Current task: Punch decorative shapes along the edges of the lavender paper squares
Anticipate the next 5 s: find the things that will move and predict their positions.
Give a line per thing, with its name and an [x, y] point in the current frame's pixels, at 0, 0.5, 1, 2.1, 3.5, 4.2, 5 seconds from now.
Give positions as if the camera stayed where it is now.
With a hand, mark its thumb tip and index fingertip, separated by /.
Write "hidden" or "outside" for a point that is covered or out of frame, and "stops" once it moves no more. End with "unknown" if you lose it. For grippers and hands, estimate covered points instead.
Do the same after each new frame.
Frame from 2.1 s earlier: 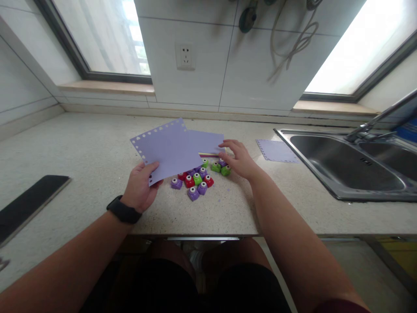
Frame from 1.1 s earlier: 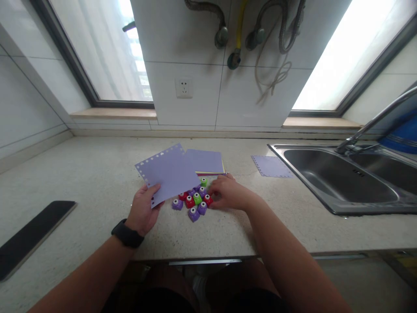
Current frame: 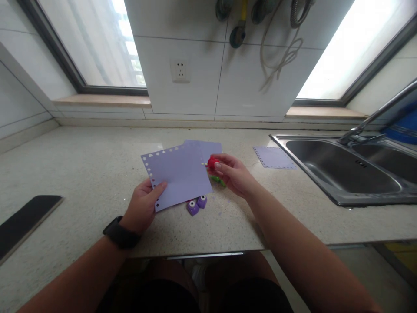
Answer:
red craft punch: [213, 163] [212, 167] [211, 171] [211, 171] [209, 178] stops
right hand: [215, 164]/[213, 159] [212, 166]/[212, 165] [209, 175]/[208, 168] [210, 173]/[208, 168] [206, 186]/[205, 178] [205, 182]/[205, 171] [205, 182]/[205, 173]

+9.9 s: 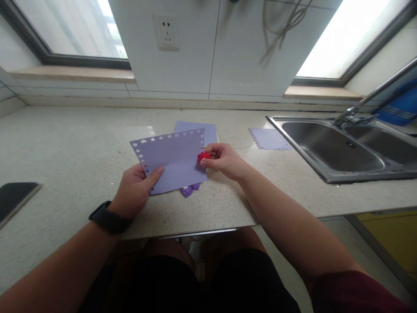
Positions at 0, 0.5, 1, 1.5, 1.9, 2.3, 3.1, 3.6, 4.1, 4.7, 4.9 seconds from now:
lavender paper square with punched edges: [172, 161] [171, 160] [171, 160] [172, 161] [172, 161] [173, 160] [168, 156] [161, 152] stops
red craft punch: [204, 158] [204, 158] [204, 158] [204, 159] [205, 159] [205, 159] [215, 144] [209, 148] [210, 161] stops
left hand: [166, 167]/[165, 164] [165, 167]/[165, 163] [165, 167]/[164, 163] [166, 167]/[166, 164] [166, 167]/[165, 164] [166, 167]/[165, 163] [160, 163]/[160, 159] [156, 159]/[156, 154] stops
right hand: [199, 165]/[202, 157] [199, 165]/[202, 158] [199, 166]/[202, 158] [198, 165]/[202, 159] [197, 166]/[204, 160] [197, 166]/[204, 160] [213, 142]/[212, 145] [208, 143]/[209, 152] [206, 162]/[209, 165] [205, 164]/[210, 163] [207, 162]/[211, 162]

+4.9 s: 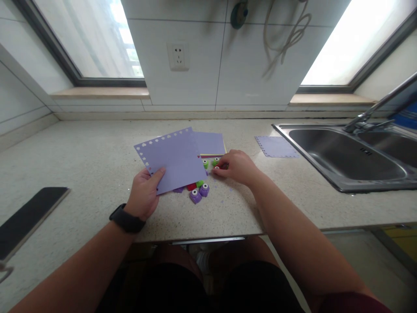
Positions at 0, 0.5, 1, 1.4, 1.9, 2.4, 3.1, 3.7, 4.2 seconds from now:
lavender paper square with punched edges: [171, 161] [169, 160] [167, 159] [167, 159] [165, 157] [169, 159] [167, 159] [169, 160] [179, 165]
right hand: [214, 170]/[218, 170] [214, 168]/[214, 158] [239, 147]/[227, 142] [243, 143]/[236, 140] [214, 168]/[212, 160] [214, 167]/[214, 161] [216, 166]/[215, 159] [204, 178]/[203, 173] [207, 178]/[209, 172]

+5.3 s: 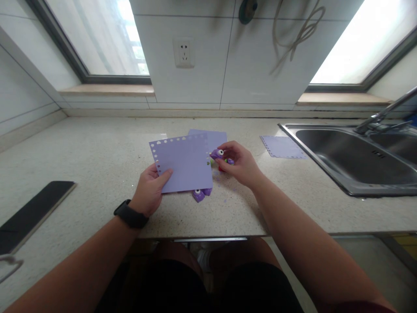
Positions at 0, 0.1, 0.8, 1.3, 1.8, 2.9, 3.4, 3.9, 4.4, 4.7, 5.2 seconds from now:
purple craft punch: [218, 156] [218, 156] [216, 157] [215, 159] [215, 159] [210, 162] [209, 167] stops
right hand: [216, 161]/[218, 151] [215, 161]/[218, 151] [214, 163]/[216, 155] [214, 164]/[215, 156] [213, 165]/[214, 156] [210, 168]/[211, 160] [208, 168]/[207, 162] [207, 167]/[207, 163] [207, 167]/[205, 164] stops

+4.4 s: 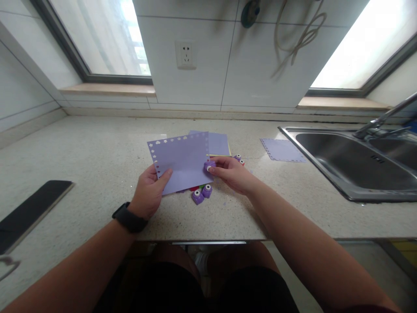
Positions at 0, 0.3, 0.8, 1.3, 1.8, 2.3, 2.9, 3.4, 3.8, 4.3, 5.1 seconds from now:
right hand: [207, 170]/[205, 166] [206, 171]/[205, 166] [206, 169]/[205, 167] [206, 174]/[206, 165] [206, 172]/[206, 162] [205, 176]/[204, 167] [205, 175]/[204, 170] [205, 175]/[204, 170] [205, 176]/[208, 172] [205, 177]/[210, 174] [203, 178]/[211, 176]

